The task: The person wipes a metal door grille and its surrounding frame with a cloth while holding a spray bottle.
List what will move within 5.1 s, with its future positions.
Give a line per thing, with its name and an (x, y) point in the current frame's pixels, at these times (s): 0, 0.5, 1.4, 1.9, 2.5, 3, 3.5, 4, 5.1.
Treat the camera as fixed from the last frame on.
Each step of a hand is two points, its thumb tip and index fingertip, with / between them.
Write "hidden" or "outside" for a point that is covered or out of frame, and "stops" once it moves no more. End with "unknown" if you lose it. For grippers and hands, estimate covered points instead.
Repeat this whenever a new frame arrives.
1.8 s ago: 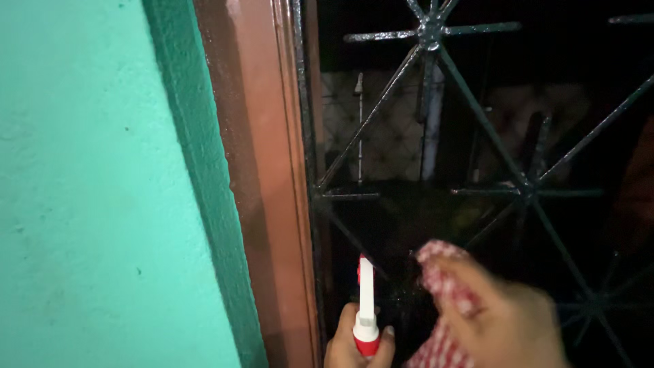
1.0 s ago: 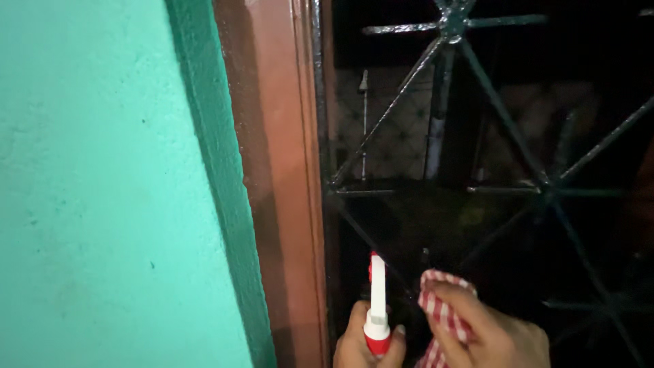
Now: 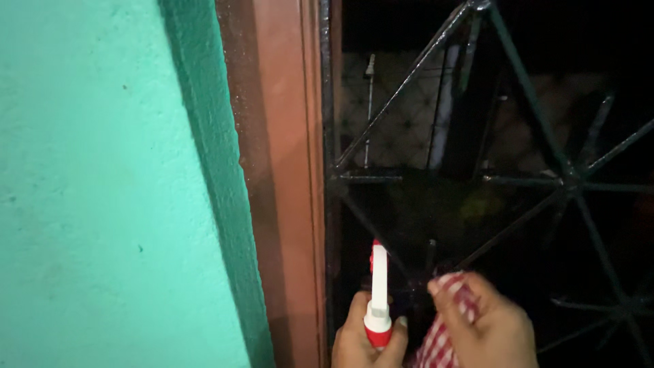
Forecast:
white spray bottle with red nozzle: (378, 323) (374, 317) (376, 316) (355, 333) (322, 338) (308, 351) (303, 349) (283, 350) (277, 352)
red and white checkered cloth: (446, 327) (418, 301) (451, 320) (434, 311) (353, 293) (334, 312) (330, 308) (333, 296) (323, 314)
left hand: (400, 324)/(384, 299) (398, 317)/(382, 296) (402, 320)/(387, 318) (377, 324)/(356, 309) (325, 312)/(329, 309) (286, 312)/(304, 308) (295, 301)/(318, 295) (288, 329)/(288, 299) (265, 310)/(288, 297)
right hand: (433, 290)/(445, 289) (403, 291)/(414, 254) (436, 307)/(441, 270) (419, 306)/(425, 270) (350, 281)/(352, 236) (325, 312)/(351, 265) (328, 289)/(355, 251) (348, 284)/(354, 250) (345, 270)/(335, 240)

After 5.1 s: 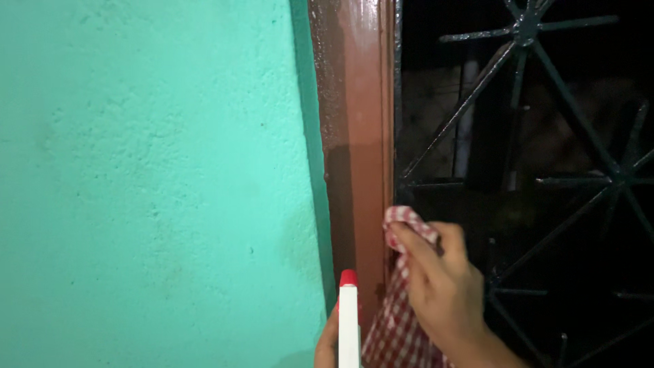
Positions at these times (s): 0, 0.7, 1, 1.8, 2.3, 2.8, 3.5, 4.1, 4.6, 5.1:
white spray bottle with red nozzle: (348, 341) (350, 339) (334, 344) (346, 338) (388, 337) (485, 329) (506, 343) (482, 321) (476, 318) (467, 317)
red and white checkered cloth: (400, 302) (364, 300) (382, 304) (372, 313) (474, 326) (566, 315) (562, 334) (547, 347) (554, 359) (561, 360)
left hand: (335, 304)/(351, 293) (339, 302)/(359, 290) (329, 305)/(353, 291) (336, 303)/(361, 293) (375, 296)/(389, 290) (461, 295)/(476, 290) (523, 344)/(478, 266) (499, 319)/(460, 254) (492, 318)/(451, 259) (478, 319)/(441, 260)
right hand: (415, 263)/(404, 238) (365, 288)/(361, 264) (390, 247)/(381, 222) (380, 290)/(386, 272) (483, 319)/(473, 290) (565, 312)/(566, 273) (563, 290)/(552, 261) (556, 302)/(545, 271) (564, 311)/(553, 278) (583, 311)/(563, 283)

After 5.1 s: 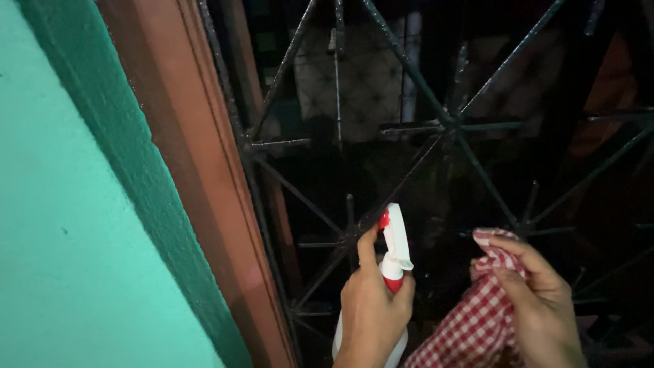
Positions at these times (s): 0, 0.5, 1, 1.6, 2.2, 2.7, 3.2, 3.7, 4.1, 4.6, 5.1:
white spray bottle with red nozzle: (392, 279) (390, 274) (377, 275) (372, 274) (364, 273) (357, 278) (369, 277) (373, 277) (373, 279) (377, 280) (368, 278)
red and white checkered cloth: (478, 312) (493, 319) (490, 323) (478, 332) (449, 333) (486, 340) (483, 334) (476, 344) (479, 340) (475, 335) (485, 313)
left hand: (402, 280)/(369, 225) (403, 271)/(369, 220) (391, 268)/(355, 220) (388, 267)/(353, 215) (383, 264)/(345, 218) (376, 267)/(337, 224) (390, 268)/(349, 221) (390, 269)/(355, 218) (388, 274)/(350, 220) (396, 273)/(355, 222) (386, 269)/(347, 224)
right hand: (500, 264)/(484, 238) (504, 266)/(490, 239) (503, 264)/(490, 237) (462, 250)/(458, 215) (434, 253)/(431, 212) (449, 240)/(452, 215) (461, 242)/(465, 217) (454, 247)/(453, 217) (445, 248)/(439, 218) (451, 247)/(450, 215) (477, 210)/(495, 178)

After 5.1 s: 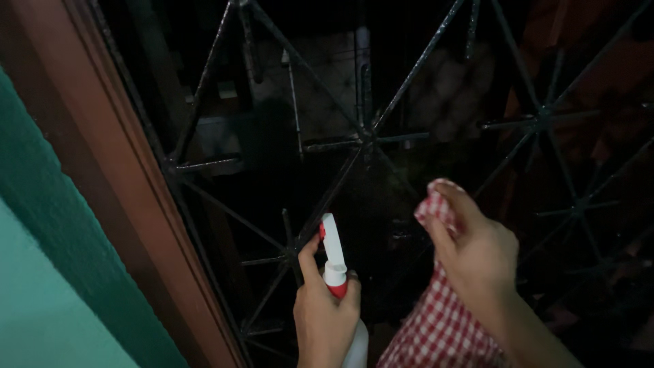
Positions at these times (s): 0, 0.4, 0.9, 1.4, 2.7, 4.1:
white spray bottle with red nozzle: (336, 285) (339, 286) (357, 280) (356, 281) stops
red and white checkered cloth: (441, 307) (433, 309) (438, 298) (454, 312) (474, 302) (465, 307)
left hand: (353, 275)/(314, 235) (355, 276)/(316, 232) (372, 274)/(334, 226) (369, 275)/(331, 225) (363, 276)/(325, 230) (367, 275)/(330, 227)
right hand: (428, 212)/(442, 182) (420, 217)/(431, 196) (418, 195)/(430, 167) (436, 213)/(448, 186) (493, 193)/(491, 189) (492, 185)/(494, 198)

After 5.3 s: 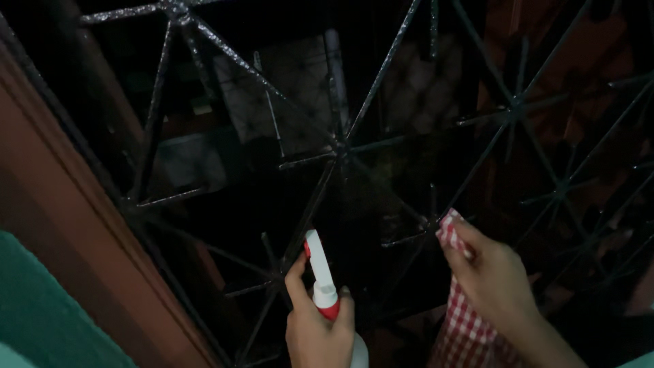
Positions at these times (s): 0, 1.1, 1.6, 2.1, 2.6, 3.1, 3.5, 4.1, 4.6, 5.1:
red and white checkered cloth: (466, 312) (479, 318) (442, 319) (446, 326) (472, 317) (464, 312) (445, 307) (436, 290) (437, 288) (412, 312)
right hand: (450, 244)/(447, 240) (486, 227)/(485, 206) (450, 242)/(449, 247) (453, 250)/(447, 262) (466, 239)/(466, 215) (458, 248)/(463, 204) (440, 273)/(449, 229) (434, 282)/(447, 240) (431, 277)/(429, 232) (398, 271)/(389, 237)

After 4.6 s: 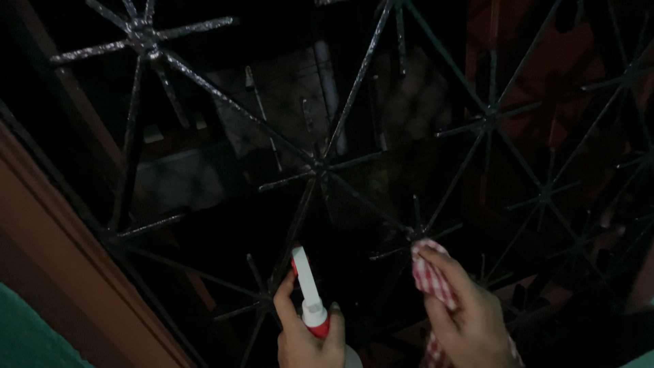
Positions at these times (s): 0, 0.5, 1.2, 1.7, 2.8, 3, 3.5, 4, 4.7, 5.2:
white spray bottle with red nozzle: (316, 322) (320, 319) (320, 323) (317, 322) (320, 323) (322, 321) (324, 321) (320, 322) (342, 315) (374, 305)
red and white checkered cloth: (434, 296) (412, 321) (453, 307) (458, 307) (472, 299) (460, 290) (459, 300) (455, 304) (444, 297) (442, 290)
left hand: (335, 308)/(284, 265) (340, 305)/(290, 264) (338, 305)/(286, 263) (334, 310)/(284, 268) (339, 309)/(286, 265) (342, 308)/(290, 266) (344, 308)/(291, 266) (340, 309)/(291, 266) (360, 300)/(304, 250) (391, 294)/(336, 244)
right hand: (429, 285)/(424, 241) (396, 280)/(385, 246) (448, 249)/(445, 228) (444, 244)/(441, 217) (470, 217)/(472, 199) (460, 183)/(456, 202) (438, 206)/(441, 226) (430, 203)/(438, 226) (421, 210)/(429, 232) (417, 213)/(424, 233)

